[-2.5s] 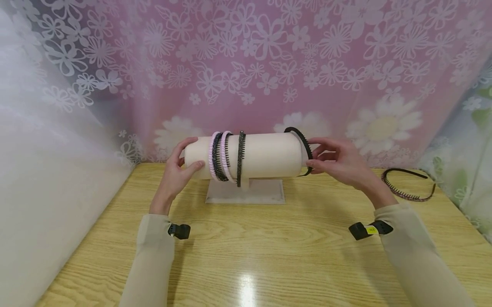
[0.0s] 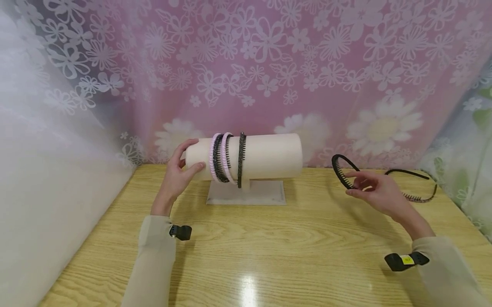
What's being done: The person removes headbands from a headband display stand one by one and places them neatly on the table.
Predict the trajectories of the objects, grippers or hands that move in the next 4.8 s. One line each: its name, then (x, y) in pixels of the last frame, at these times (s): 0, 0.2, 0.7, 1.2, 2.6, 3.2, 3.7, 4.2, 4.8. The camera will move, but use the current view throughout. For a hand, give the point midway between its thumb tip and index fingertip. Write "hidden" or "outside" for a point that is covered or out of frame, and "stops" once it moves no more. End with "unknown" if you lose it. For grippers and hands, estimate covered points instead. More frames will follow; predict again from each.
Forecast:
black toothed headband: (341, 177) (341, 179) (341, 182) (341, 184) (345, 188) (343, 185) stops
right hand: (350, 183) (351, 186) (351, 189) (351, 189) (355, 192) (355, 186) (356, 184) (351, 179) (341, 171)

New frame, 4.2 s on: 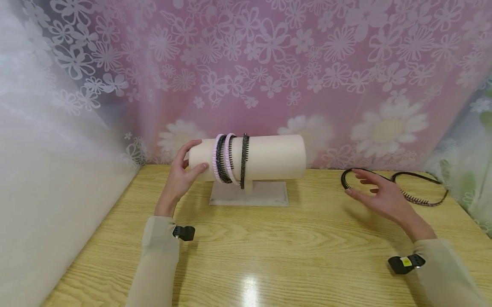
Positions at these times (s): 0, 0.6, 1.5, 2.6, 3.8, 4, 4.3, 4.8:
right hand: (355, 181) (345, 173) (331, 168) (312, 153) (281, 144) (275, 142) (267, 139) (256, 141)

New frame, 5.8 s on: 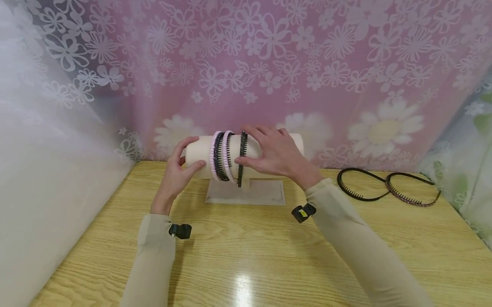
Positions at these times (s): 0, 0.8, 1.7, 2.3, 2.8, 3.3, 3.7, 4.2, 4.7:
dark green patterned toothed headband: (243, 154) (245, 153) (250, 152) (254, 151) (256, 151) (258, 151) stops
right hand: (245, 144) (245, 145) (249, 145) (253, 145) (256, 145) (258, 145) stops

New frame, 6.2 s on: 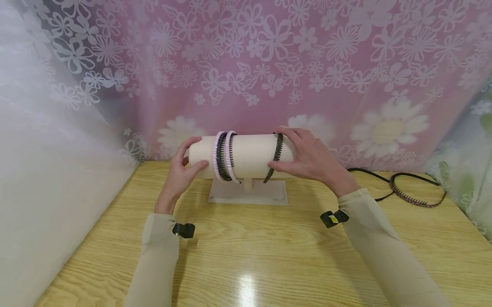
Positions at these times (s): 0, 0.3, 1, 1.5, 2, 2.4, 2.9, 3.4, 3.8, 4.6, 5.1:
dark green patterned toothed headband: (278, 153) (279, 153) (282, 153) (285, 152) (286, 152) (290, 152) (294, 152) (296, 151) (299, 150) (303, 150) (305, 150)
right hand: (278, 148) (279, 149) (282, 148) (284, 148) (286, 149) (290, 148) (293, 148) (295, 147) (298, 148) (302, 145) (306, 146)

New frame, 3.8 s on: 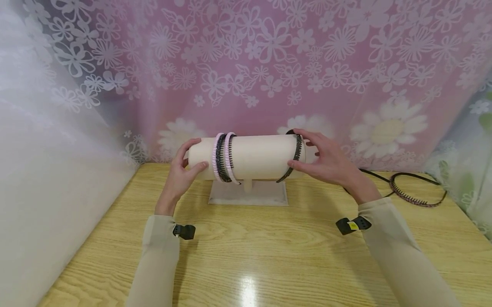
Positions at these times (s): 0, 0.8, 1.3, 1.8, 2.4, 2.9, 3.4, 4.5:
dark green patterned toothed headband: (298, 151) (302, 150) (304, 150) (306, 151) (310, 151) (314, 151) (323, 152) (334, 166)
right hand: (297, 148) (301, 146) (305, 147) (309, 147) (311, 150) (316, 151) (324, 154) (340, 173)

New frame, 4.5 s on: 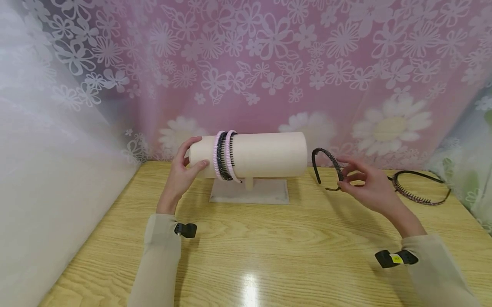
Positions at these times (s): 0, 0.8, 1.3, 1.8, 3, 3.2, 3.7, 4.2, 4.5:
dark green patterned toothed headband: (336, 165) (330, 173) (323, 188) (322, 195) stops
right hand: (342, 171) (342, 186) (340, 194) (342, 199) (339, 196) (339, 191) (335, 174) (332, 166) (328, 162)

